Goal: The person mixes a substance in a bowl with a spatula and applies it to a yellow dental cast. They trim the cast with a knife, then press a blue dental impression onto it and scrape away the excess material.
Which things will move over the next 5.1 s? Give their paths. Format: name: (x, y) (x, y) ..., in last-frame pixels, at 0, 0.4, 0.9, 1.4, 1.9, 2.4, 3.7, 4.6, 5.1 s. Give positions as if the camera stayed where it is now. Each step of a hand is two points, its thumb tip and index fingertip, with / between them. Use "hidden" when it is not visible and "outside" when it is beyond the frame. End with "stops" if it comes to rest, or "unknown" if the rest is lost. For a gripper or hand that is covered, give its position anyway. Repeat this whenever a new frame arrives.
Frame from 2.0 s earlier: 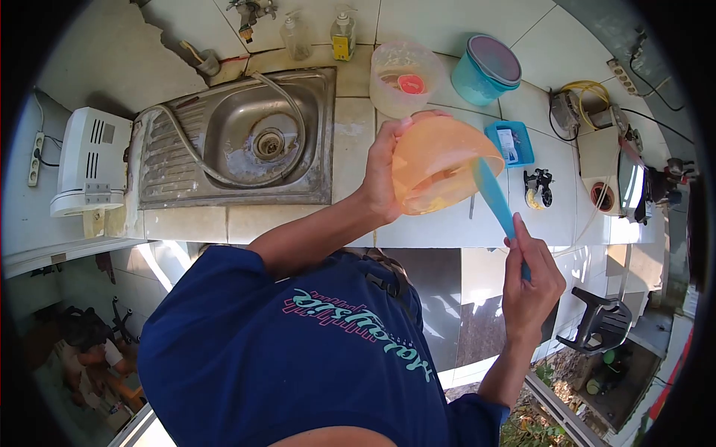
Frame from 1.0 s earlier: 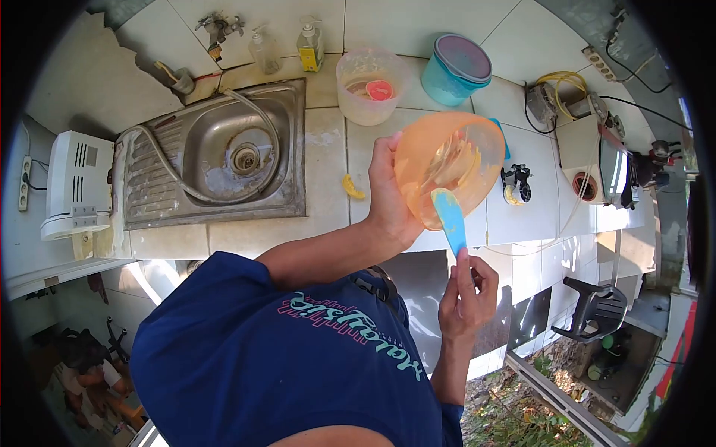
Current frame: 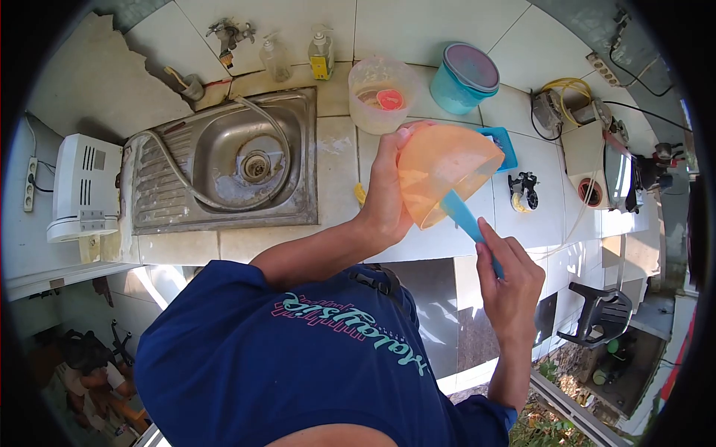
orange plastic mixing bowl: (446, 172) (454, 170) (466, 161) (467, 163) (468, 172) (464, 178) (456, 162) (419, 137) (419, 167)
blue plastic spatula: (473, 230) (483, 207) (485, 198) (487, 193) (499, 200) (483, 230) (488, 232) (446, 245) (476, 222)
left hand: (404, 128)/(435, 124) (413, 121)/(446, 121) (430, 106)/(486, 118) (433, 106)/(475, 116) (435, 115)/(472, 121) (432, 119)/(479, 125) (406, 120)/(448, 119) (377, 112)/(413, 102) (393, 166)/(419, 165)
right hand: (487, 250)/(486, 219) (493, 221)/(491, 195) (514, 243)/(502, 206) (514, 239)/(505, 202) (516, 237)/(516, 203) (510, 269)/(502, 237) (489, 260)/(489, 237) (450, 262)/(449, 254) (475, 231)/(485, 225)

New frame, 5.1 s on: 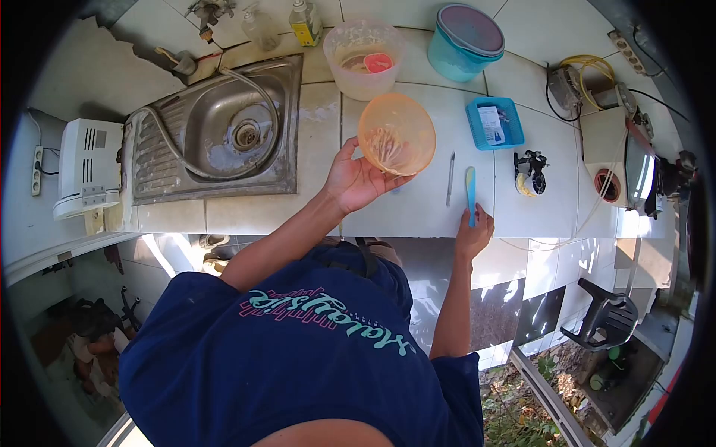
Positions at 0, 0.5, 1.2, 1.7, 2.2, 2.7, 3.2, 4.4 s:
orange plastic mixing bowl: (396, 135) (445, 178) (442, 143) stops
yellow dental cast: (341, 165) (341, 165) (341, 165) (341, 166) (353, 162) (371, 158) (374, 143) (411, 125)
metal craft knife: (450, 179) (450, 179) (450, 179) (463, 205) (507, 188) (473, 153) (469, 147) (498, 128)
left hand: (360, 133)/(393, 132) (415, 151)/(446, 158) (319, 175)/(320, 172) (342, 165)/(329, 162) (352, 159)/(353, 155) (375, 152)/(375, 141) (368, 136)/(375, 127) (407, 121)/(406, 110)
right hand: (469, 211)/(481, 205) (464, 192)/(464, 182) (470, 174)/(470, 177) (466, 195)/(468, 188) (513, 198)/(509, 193) (475, 166)/(473, 169) (470, 162)/(469, 168) (521, 157)/(509, 153)

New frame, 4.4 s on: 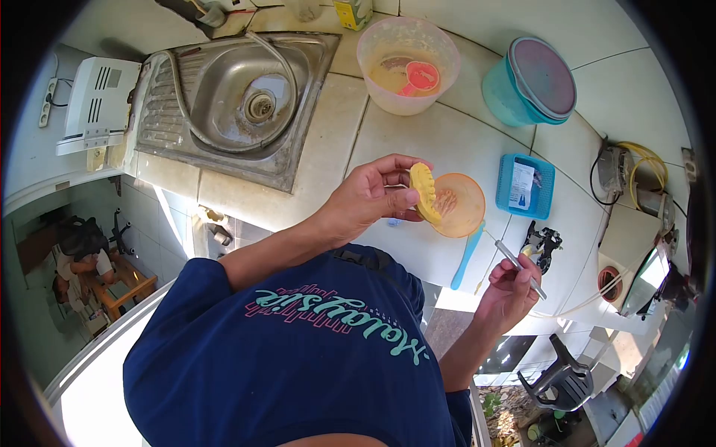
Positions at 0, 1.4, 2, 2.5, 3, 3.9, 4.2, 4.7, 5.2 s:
yellow dental cast: (424, 192) (429, 299) (421, 322) (418, 322) (416, 319) (412, 317) (421, 318) stops
metal craft knife: (516, 264) (482, 394) (464, 393) (463, 389) (460, 385) stops
left hand: (418, 196)/(426, 169) (429, 292)/(470, 259) (432, 319)/(459, 293) (432, 310)/(444, 293) (430, 307)/(442, 291) (425, 305)/(439, 286) (419, 329)/(450, 275) (417, 337)/(452, 279) (413, 328)/(447, 279)
right hand: (530, 274)/(521, 256) (478, 393)/(510, 371) (452, 388)/(485, 366) (455, 374)/(482, 364) (450, 368)/(474, 359) (450, 373)/(475, 359) (449, 380)/(481, 366) (447, 373)/(470, 366) (446, 372)/(472, 363)

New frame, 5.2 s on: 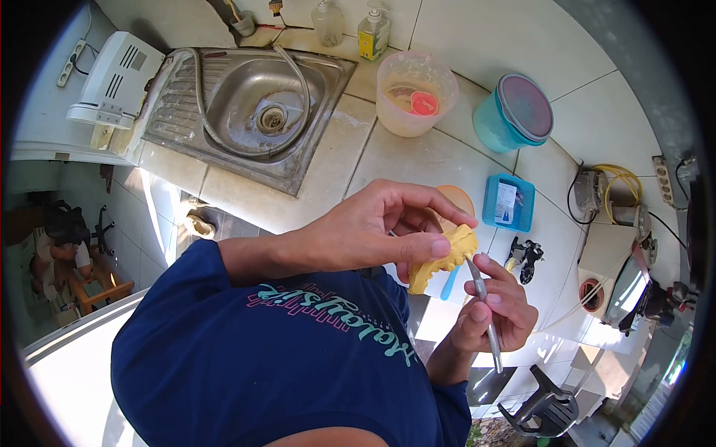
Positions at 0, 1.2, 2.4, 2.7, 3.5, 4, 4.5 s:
yellow dental cast: (445, 255) (451, 249) (426, 228) (440, 236) (449, 258) (450, 262) (451, 264)
metal craft knife: (486, 310) (491, 311) (464, 270) (480, 293) (486, 317) stops
left hand: (445, 251)/(462, 225) (441, 256)/(467, 223) (427, 223)/(429, 218) (436, 238)/(444, 226) (439, 264)/(456, 241) (440, 265)/(455, 244) (440, 272)/(456, 248)
right hand: (472, 304)/(493, 294) (467, 306)/(494, 296) (460, 256)/(456, 252) (473, 276)/(478, 270) (477, 309)/(490, 298) (479, 316)/(491, 302) (473, 318)/(491, 306)

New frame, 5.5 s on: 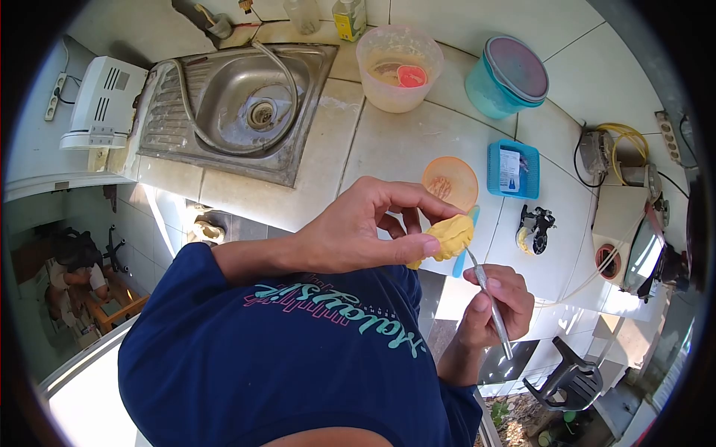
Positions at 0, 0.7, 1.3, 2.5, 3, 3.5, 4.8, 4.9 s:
yellow dental cast: (447, 238) (448, 238) (448, 220) (443, 203) (450, 218) (447, 248) (433, 267) (432, 268)
metal craft knife: (491, 302) (492, 304) (505, 302) (538, 242) (520, 270) (514, 303) (479, 333) (479, 333)
left hand: (435, 250)/(452, 220) (438, 249)/(452, 216) (440, 236)/(453, 191) (432, 230)/(451, 174) (442, 236)/(455, 193) (442, 247)/(459, 235) (432, 264)/(446, 260) (431, 264)/(446, 260)
right hand: (475, 294)/(495, 281) (480, 297)/(492, 283) (498, 299)/(512, 281) (524, 216)/(535, 196) (526, 249)/(506, 248) (533, 334)/(521, 258) (467, 318)/(485, 318) (467, 318)/(485, 318)

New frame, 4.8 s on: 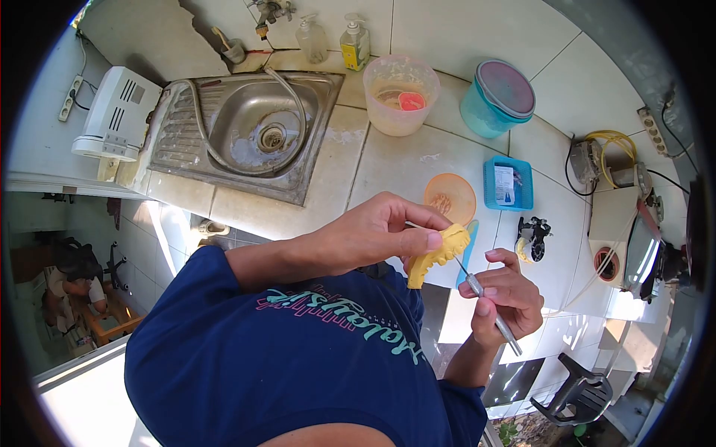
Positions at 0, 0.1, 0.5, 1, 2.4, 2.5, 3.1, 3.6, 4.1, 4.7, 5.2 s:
yellow dental cast: (441, 249) (440, 250) (442, 250) (449, 243) (437, 222) (428, 209) (392, 188) (402, 194) (399, 190) (406, 173) (410, 169)
metal craft knife: (488, 305) (488, 305) (506, 296) (501, 259) hidden hidden (492, 297) (479, 236) (507, 235) (519, 179) (522, 181)
left hand: (440, 241)/(452, 247) (440, 241)/(451, 247) (438, 250)/(455, 243) (438, 257)/(458, 230) (436, 211)/(444, 206) (426, 198)/(436, 194) (389, 178)/(394, 177) (401, 184)/(408, 185) (397, 182)/(402, 184) (404, 165)/(410, 167) (407, 161)/(413, 163)
right hand: (475, 293)/(491, 290) (475, 293)/(491, 290) (507, 297)/(517, 280) (448, 255)/(496, 228) (498, 282)/(494, 296) (495, 287)/(493, 295) (508, 299)/(499, 283) (476, 231)/(476, 221) (506, 232)/(506, 230) (521, 183)/(523, 168) (524, 187)/(528, 180)

